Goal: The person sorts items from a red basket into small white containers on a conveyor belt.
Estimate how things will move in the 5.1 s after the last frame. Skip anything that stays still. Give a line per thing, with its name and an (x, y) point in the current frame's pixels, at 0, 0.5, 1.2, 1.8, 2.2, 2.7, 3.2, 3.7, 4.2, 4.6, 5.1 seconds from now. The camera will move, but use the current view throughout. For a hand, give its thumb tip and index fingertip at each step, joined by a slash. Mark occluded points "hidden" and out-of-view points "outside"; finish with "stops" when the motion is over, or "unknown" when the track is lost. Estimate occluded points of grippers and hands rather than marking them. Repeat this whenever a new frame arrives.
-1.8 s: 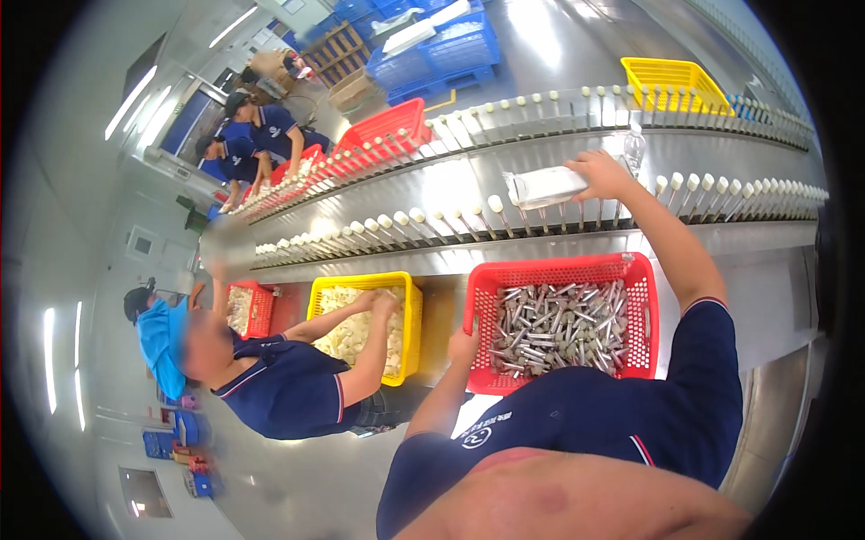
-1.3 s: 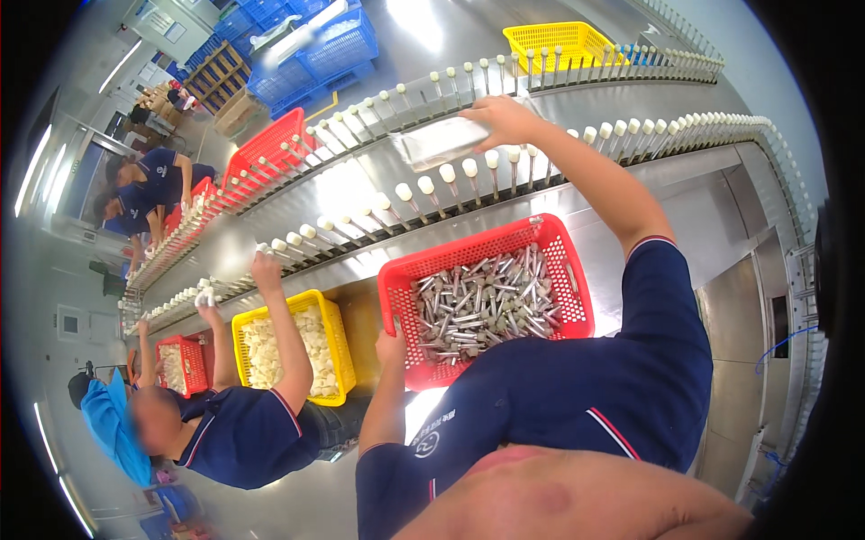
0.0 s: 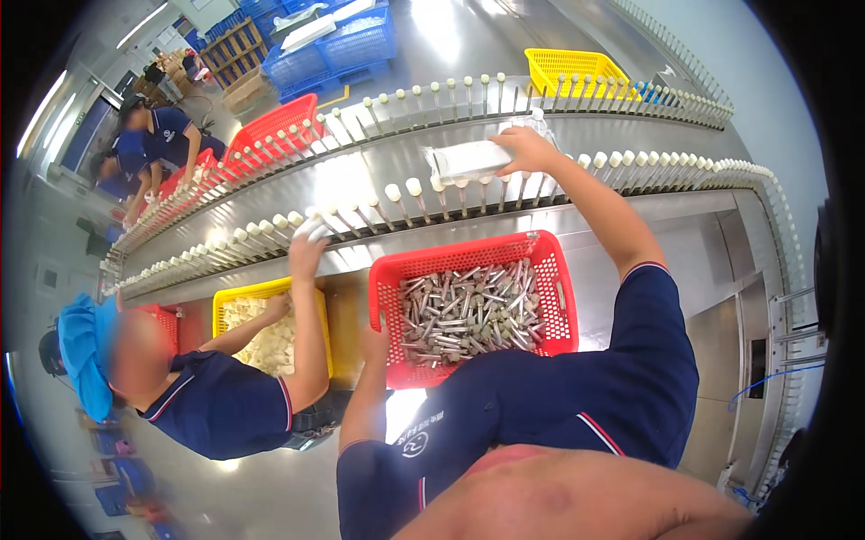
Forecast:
plastic-wrapped rectangular pressing block: (472, 161) (454, 172) (436, 172) (450, 139) (447, 170) (432, 142) (457, 166) (428, 148) (456, 167) (427, 143) (457, 164)
right hand: (497, 176)/(487, 139) (482, 188)/(472, 151) (464, 187)/(455, 150) (478, 163)/(472, 125) (475, 187)/(465, 150) (462, 163)/(455, 124) (483, 180)/(475, 146) (455, 166)/(448, 130) (485, 188)/(477, 148) (460, 166)/(451, 125) (488, 184)/(478, 144)

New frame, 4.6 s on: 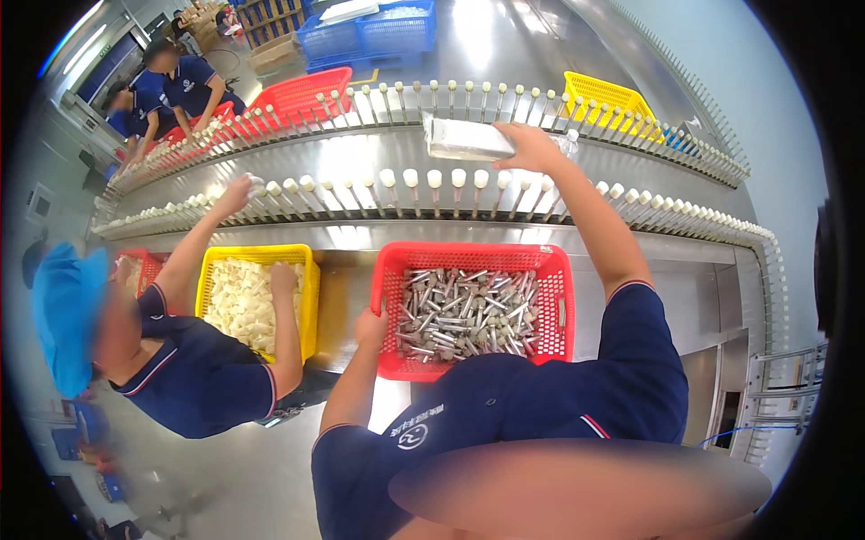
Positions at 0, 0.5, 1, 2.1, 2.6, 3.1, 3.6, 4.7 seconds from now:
plastic-wrapped rectangular pressing block: (472, 139) (493, 166) (472, 149) (467, 169) (490, 145) (495, 167) (461, 171) (503, 168)
right hand: (499, 168)/(498, 127) (519, 192)/(517, 152) (501, 173)/(498, 134) (495, 191)/(489, 154) (515, 173)/(512, 134) (519, 187)/(513, 150) (485, 190)/(478, 153) (528, 188)/(519, 151)

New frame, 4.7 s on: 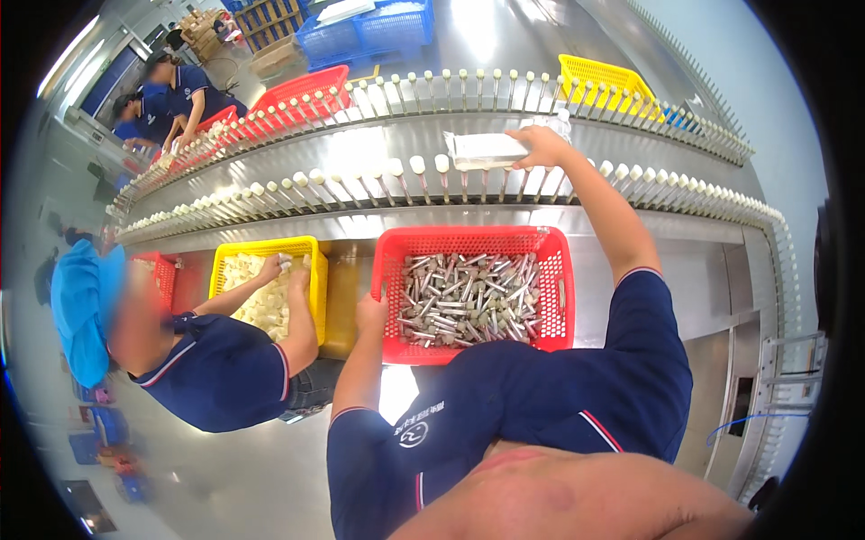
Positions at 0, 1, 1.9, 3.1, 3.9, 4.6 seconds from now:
plastic-wrapped rectangular pressing block: (489, 148) (493, 134) (463, 127) (592, 275) (506, 155) (492, 140)
left hand: (384, 296)/(375, 299) (381, 295)/(372, 298) (381, 296)/(369, 296) (543, 201)/(535, 197) (410, 343)/(406, 346) (415, 340)/(407, 346)
right hand: (516, 167)/(505, 130) (516, 157)/(509, 117) (495, 146)/(484, 108) (578, 297)/(598, 280) (533, 176)/(526, 140) (522, 159)/(511, 121)

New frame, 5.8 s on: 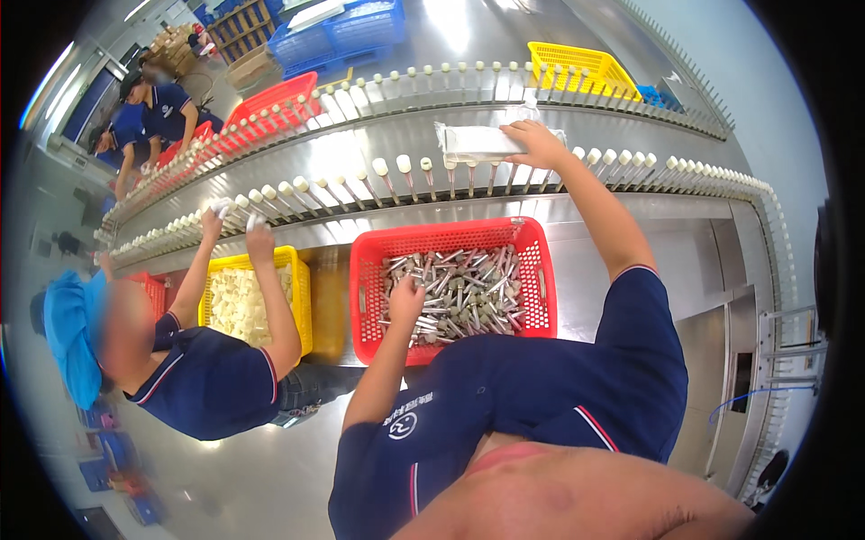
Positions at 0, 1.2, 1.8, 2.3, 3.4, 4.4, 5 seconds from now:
plastic-wrapped rectangular pressing block: (484, 142) (440, 150) (443, 154) (427, 142) (496, 128) (456, 153) (461, 153)
left hand: (420, 285)/(415, 277) (392, 348)/(391, 348) (396, 352)/(394, 354) (397, 352)/(394, 354) (452, 235)/(439, 215) (433, 310)/(420, 309) (422, 335)/(416, 336)
right hand: (510, 162)/(502, 128) (469, 165)/(458, 130) (471, 168)/(459, 132) (458, 158)/(449, 125) (523, 158)/(524, 122) (484, 168)/(473, 133) (489, 168)/(477, 133)

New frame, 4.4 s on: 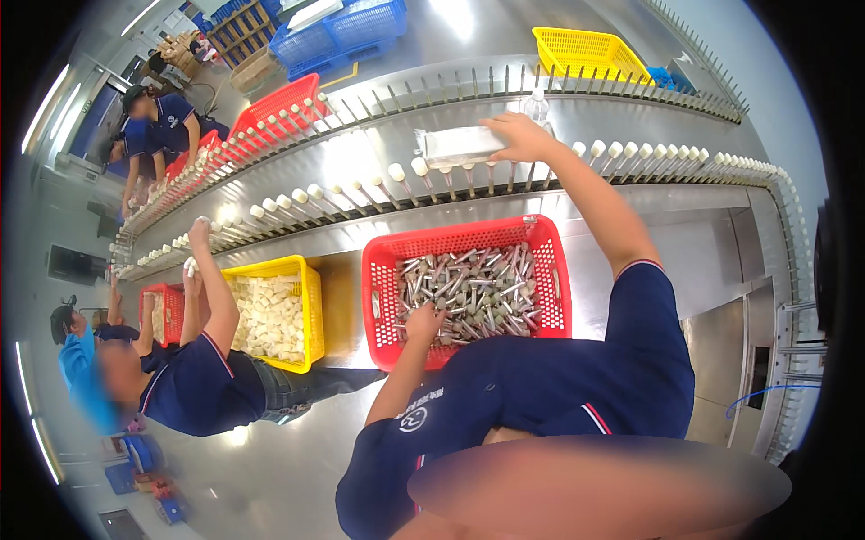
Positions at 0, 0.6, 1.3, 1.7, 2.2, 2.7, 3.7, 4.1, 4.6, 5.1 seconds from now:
plastic-wrapped rectangular pressing block: (464, 143) (469, 143) (458, 136) (444, 154) (426, 154) (416, 139) (419, 149) (403, 154) (399, 144) (387, 140)
left hand: (447, 311)/(433, 310) (435, 339)/(429, 339) (425, 344)/(421, 346) (425, 344)/(420, 346) (423, 345)/(418, 348) (422, 343)/(415, 346) (421, 340)/(414, 343) (415, 335)/(410, 334) (417, 309)/(415, 305) (415, 311)/(412, 311)
right hand: (495, 159)/(481, 121) (501, 159)/(486, 120) (490, 153)/(475, 115) (475, 166)/(458, 130) (455, 164)/(438, 127) (446, 154)/(429, 116) (446, 161)/(428, 123) (432, 162)/(413, 125) (430, 159)/(410, 120) (418, 154)/(397, 111)

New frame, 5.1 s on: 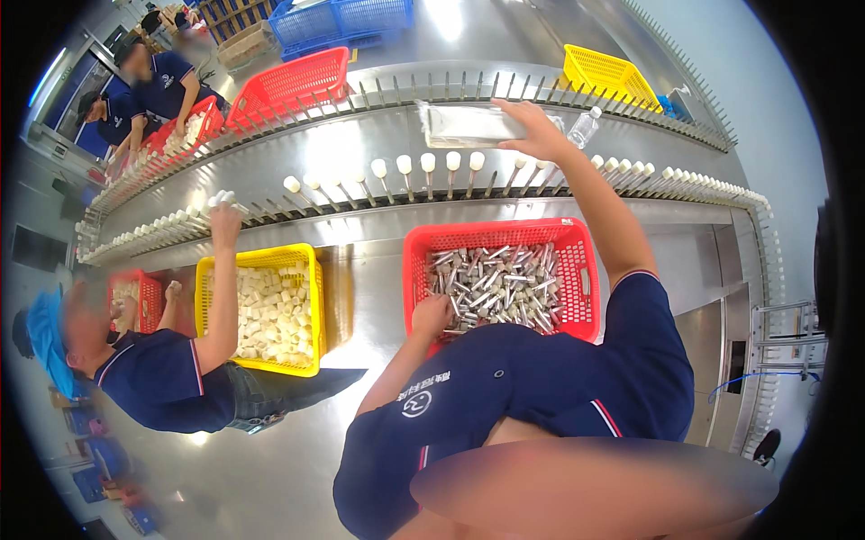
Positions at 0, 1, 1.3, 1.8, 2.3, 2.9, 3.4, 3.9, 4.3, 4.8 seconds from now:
plastic-wrapped rectangular pressing block: (476, 126) (453, 148) (438, 129) (437, 149) (352, 151) (360, 142) (391, 165) (440, 135) (457, 150) (448, 151)
left hand: (450, 305)/(445, 306) (448, 321)/(448, 308) (448, 320)/(447, 308) (448, 316)/(447, 309) (447, 314)/(444, 311) (444, 316)/(443, 308) (415, 189)/(402, 159) (432, 163)/(423, 120) (446, 174)/(436, 134) (434, 174)/(428, 134)
right hand: (504, 146)/(495, 101) (475, 163)/(463, 121) (465, 148)/(453, 104) (464, 162)/(446, 124) (371, 162)/(351, 130) (381, 154)/(364, 119) (406, 175)/(394, 138) (582, 289)/(597, 268) (581, 305)/(595, 290) (582, 303)/(598, 286)

